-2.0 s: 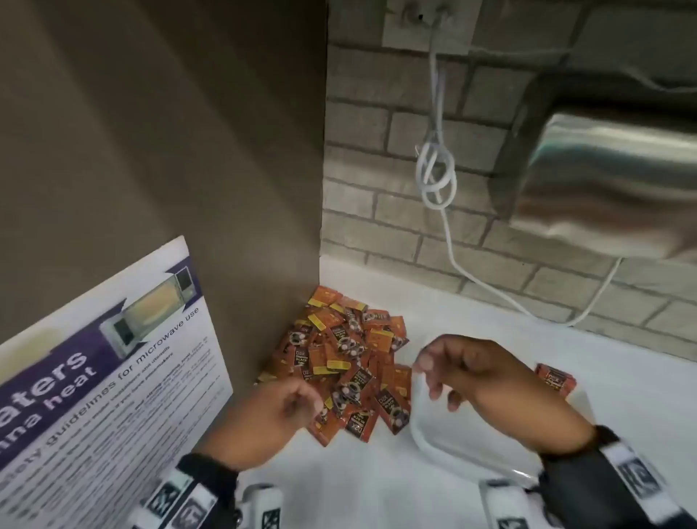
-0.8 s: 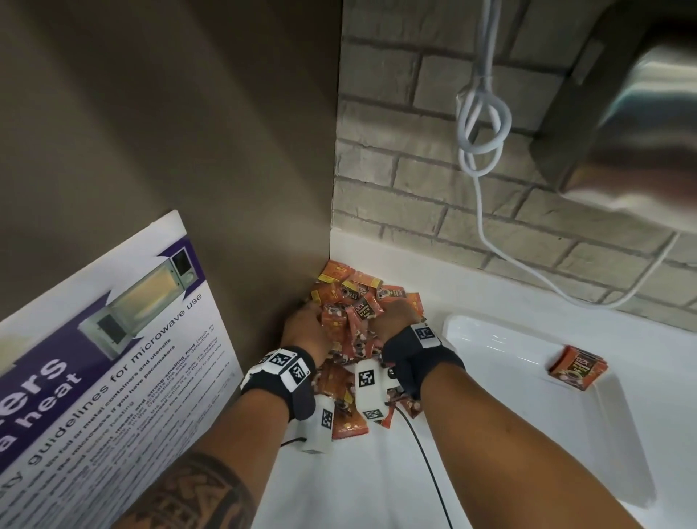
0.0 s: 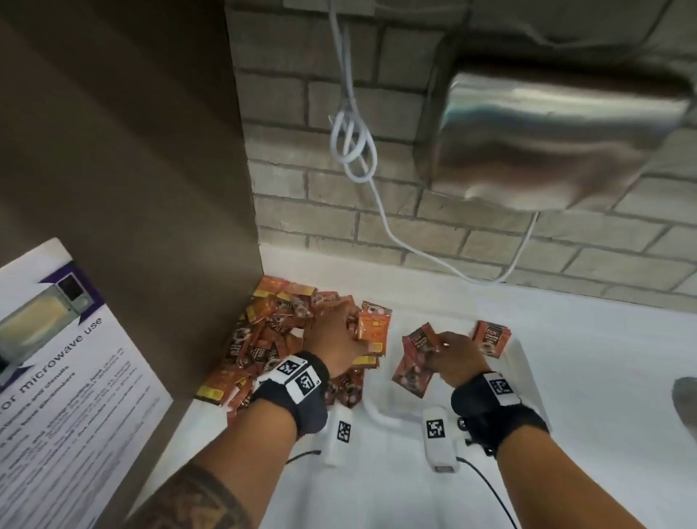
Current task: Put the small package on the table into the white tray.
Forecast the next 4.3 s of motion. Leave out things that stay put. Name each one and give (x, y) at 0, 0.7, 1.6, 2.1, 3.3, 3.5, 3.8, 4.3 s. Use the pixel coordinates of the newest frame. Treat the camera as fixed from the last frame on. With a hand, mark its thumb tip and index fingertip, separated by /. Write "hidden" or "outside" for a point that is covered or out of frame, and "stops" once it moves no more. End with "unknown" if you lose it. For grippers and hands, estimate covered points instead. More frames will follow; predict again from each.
bunch of orange coffee sachets: (417, 358) (409, 393) hidden hidden hidden hidden hidden hidden
bunch of orange coffee sachets: (370, 333) (395, 381) hidden hidden hidden hidden hidden hidden
bunch of orange coffee sachets: hidden hidden hidden hidden (379, 291) (406, 320) (411, 351) (393, 362)
left hand: (370, 344)/(361, 318) (390, 380)/(396, 354) (285, 318)/(276, 299) (284, 317)/(275, 311) (286, 311)/(279, 313) (281, 311)/(281, 309) (267, 314)/(268, 304) (261, 314)/(261, 291)
right hand: (416, 355)/(421, 344) (423, 375)/(415, 366) (330, 309)/(333, 308) (318, 313)/(343, 299) (381, 285)/(382, 282) (415, 315)/(413, 314) (424, 347)/(422, 348) (406, 354)/(419, 346)

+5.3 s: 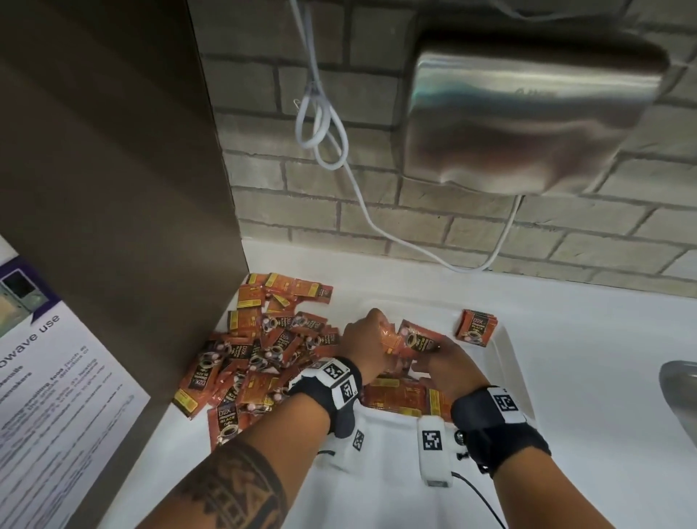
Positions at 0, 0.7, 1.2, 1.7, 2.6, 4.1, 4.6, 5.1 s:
bunch of orange coffee sachets: (390, 340) (372, 345) hidden hidden hidden hidden hidden hidden
bunch of orange coffee sachets: hidden hidden hidden hidden (279, 290) (387, 342) (382, 352) hidden
left hand: (399, 361)/(385, 329) (365, 332)/(352, 315) (290, 292)/(276, 279) (286, 303)/(263, 279) (273, 314)/(262, 288) (400, 369)/(385, 333) (396, 383)/(388, 338) (314, 402)/(307, 341)
right hand: (401, 364)/(398, 351) (410, 357)/(403, 353) (353, 340)/(341, 339) (298, 338)/(286, 344) (279, 355)/(305, 328) (407, 349)/(416, 332) (402, 371)/(397, 370) (350, 339)/(336, 343)

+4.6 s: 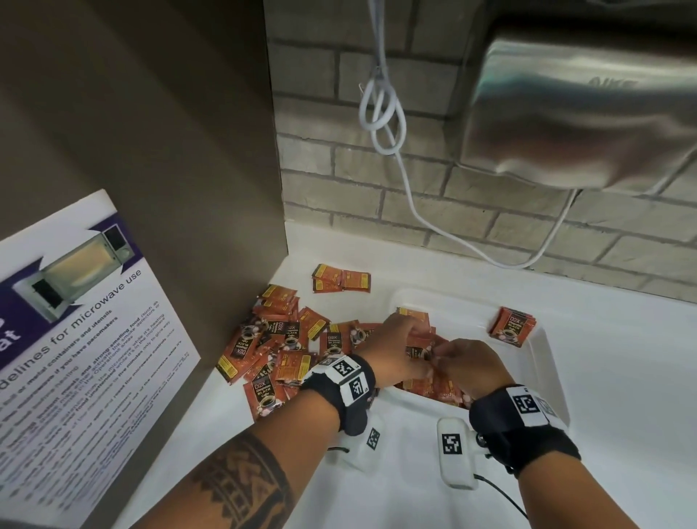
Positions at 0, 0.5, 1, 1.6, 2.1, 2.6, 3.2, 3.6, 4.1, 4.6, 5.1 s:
bunch of orange coffee sachets: hidden hidden hidden (351, 309) (336, 343) (339, 347) (428, 313) (439, 315) (425, 327) (430, 326) hidden
bunch of orange coffee sachets: hidden hidden hidden (313, 284) hidden hidden (365, 295) (408, 311) stops
left hand: (431, 369)/(424, 326) (348, 380)/(343, 322) (336, 341)/(341, 311) (315, 287)/(305, 278) (327, 348)/(329, 321) (328, 350)/(327, 323) (351, 305)/(358, 300) (394, 314)/(394, 301) (393, 314)/(388, 288) (391, 309)/(397, 292) (383, 305)/(382, 294)
right hand: (437, 359)/(431, 357) (388, 323)/(374, 325) (357, 353)/(360, 327) (350, 312)/(357, 305) (340, 358)/(339, 340) (338, 375)/(343, 351) (425, 311)/(432, 306) (441, 324)/(443, 325) (440, 355)/(436, 346) (434, 339)/(437, 336) (432, 309)/(429, 301)

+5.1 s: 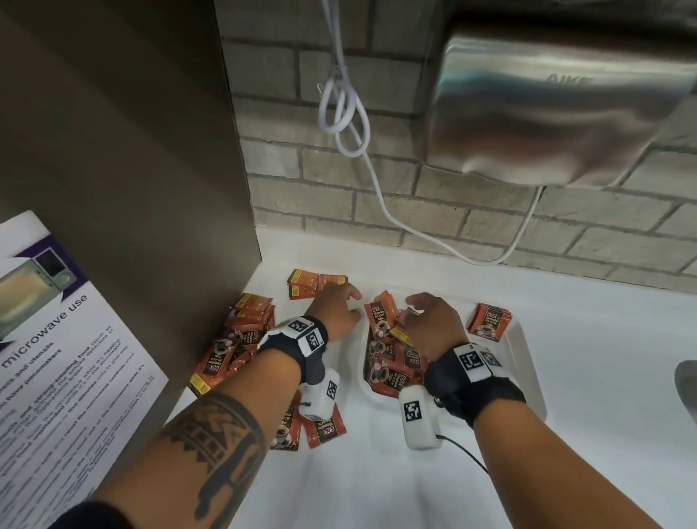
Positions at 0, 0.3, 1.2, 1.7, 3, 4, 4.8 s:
bunch of orange coffee sachets: hidden hidden hidden (277, 344) (307, 301) (426, 363) (420, 368)
bunch of orange coffee sachets: (304, 284) (310, 283) (301, 281) (254, 362) (256, 357) (398, 334) (401, 365)
left hand: (360, 309)/(359, 298) (309, 293)/(304, 285) (301, 301)/(287, 285) (249, 364)/(245, 368) (234, 359)/(226, 337) (422, 354)/(393, 354) (395, 390)/(388, 338)
right hand: (409, 311)/(406, 302) (390, 335)/(371, 336) (300, 354)/(303, 349) (279, 370)/(291, 327) (297, 318)/(315, 296) (429, 372)/(427, 373) (433, 363)/(431, 352)

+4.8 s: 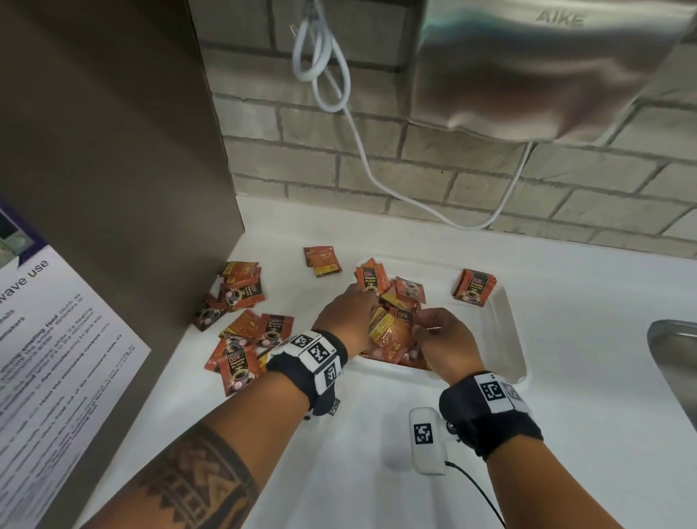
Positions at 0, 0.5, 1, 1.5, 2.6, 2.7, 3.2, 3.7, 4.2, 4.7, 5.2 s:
bunch of orange coffee sachets: (387, 329) (395, 342) (395, 342) (395, 342) (395, 342) (395, 342) (395, 342) (395, 342) (395, 342) (395, 342) hidden
bunch of orange coffee sachets: (246, 344) (246, 344) (246, 344) (246, 344) (225, 367) (221, 368) (228, 359) (245, 347) (434, 306) (454, 347) (474, 344)
bunch of orange coffee sachets: (322, 261) (322, 261) (329, 261) (255, 276) (257, 286) (260, 287) (262, 285) (260, 286) (248, 276) (318, 256) (388, 301)
left hand: (380, 353)/(374, 305) (351, 279)/(334, 275) (327, 257)/(315, 238) (251, 286)/(243, 265) (253, 297)/(238, 272) (256, 296)/(237, 264) (252, 304)/(244, 248) (255, 305)/(243, 270) (246, 290)/(235, 274) (327, 272)/(304, 256) (392, 313)/(371, 291)
right hand: (418, 327)/(416, 317) (419, 323)/(418, 317) (371, 332)/(357, 327) (290, 360)/(277, 365) (219, 376)/(221, 345) (223, 374)/(223, 332) (234, 354)/(235, 323) (248, 354)/(248, 334) (423, 308)/(436, 304) (452, 328)/(465, 323) (404, 320)/(412, 298)

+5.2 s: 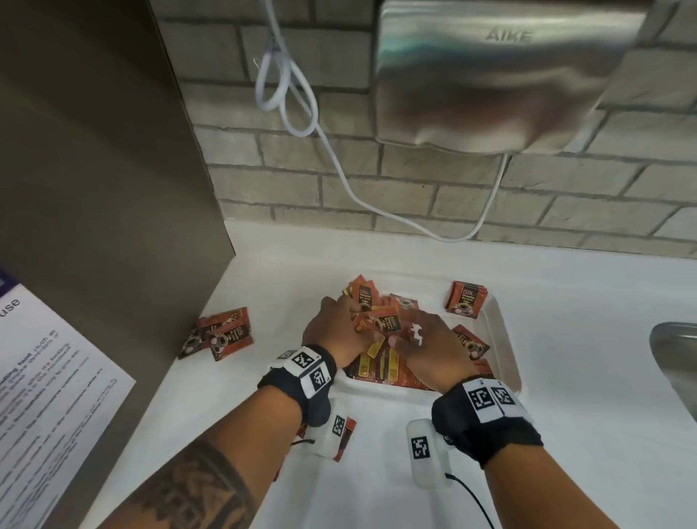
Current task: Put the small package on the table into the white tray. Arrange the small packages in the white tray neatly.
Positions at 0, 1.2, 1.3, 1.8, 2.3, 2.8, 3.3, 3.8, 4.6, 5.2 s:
white plastic tray: (428, 336) (428, 336) (428, 336) (428, 336) (428, 336) (428, 336) (428, 336) (428, 336) (385, 352) (352, 376)
bunch of orange coffee sachets: (221, 333) (256, 339) (257, 340) (247, 336) (246, 336) (245, 336) (336, 309) (383, 331) hidden hidden
bunch of orange coffee sachets: (340, 436) (340, 436) (340, 436) (285, 430) (261, 440) (259, 449) (425, 336) (461, 344) hidden hidden
left hand: (380, 331)/(358, 309) (251, 348)/(238, 319) (250, 347)/(237, 320) (235, 344)/(238, 324) (236, 344)/(232, 324) (235, 347)/(230, 327) (338, 315)/(332, 309) (367, 319)/(355, 313) (300, 339)/(299, 316) (281, 357)/(265, 331)
right hand: (392, 337)/(400, 314) (336, 346)/(325, 336) (304, 395)/(293, 393) (313, 442)/(312, 395) (266, 440)/(270, 395) (267, 449)/(265, 426) (411, 339)/(423, 333) (464, 339)/(477, 325) (474, 376)/(482, 344) (442, 400)/(450, 363)

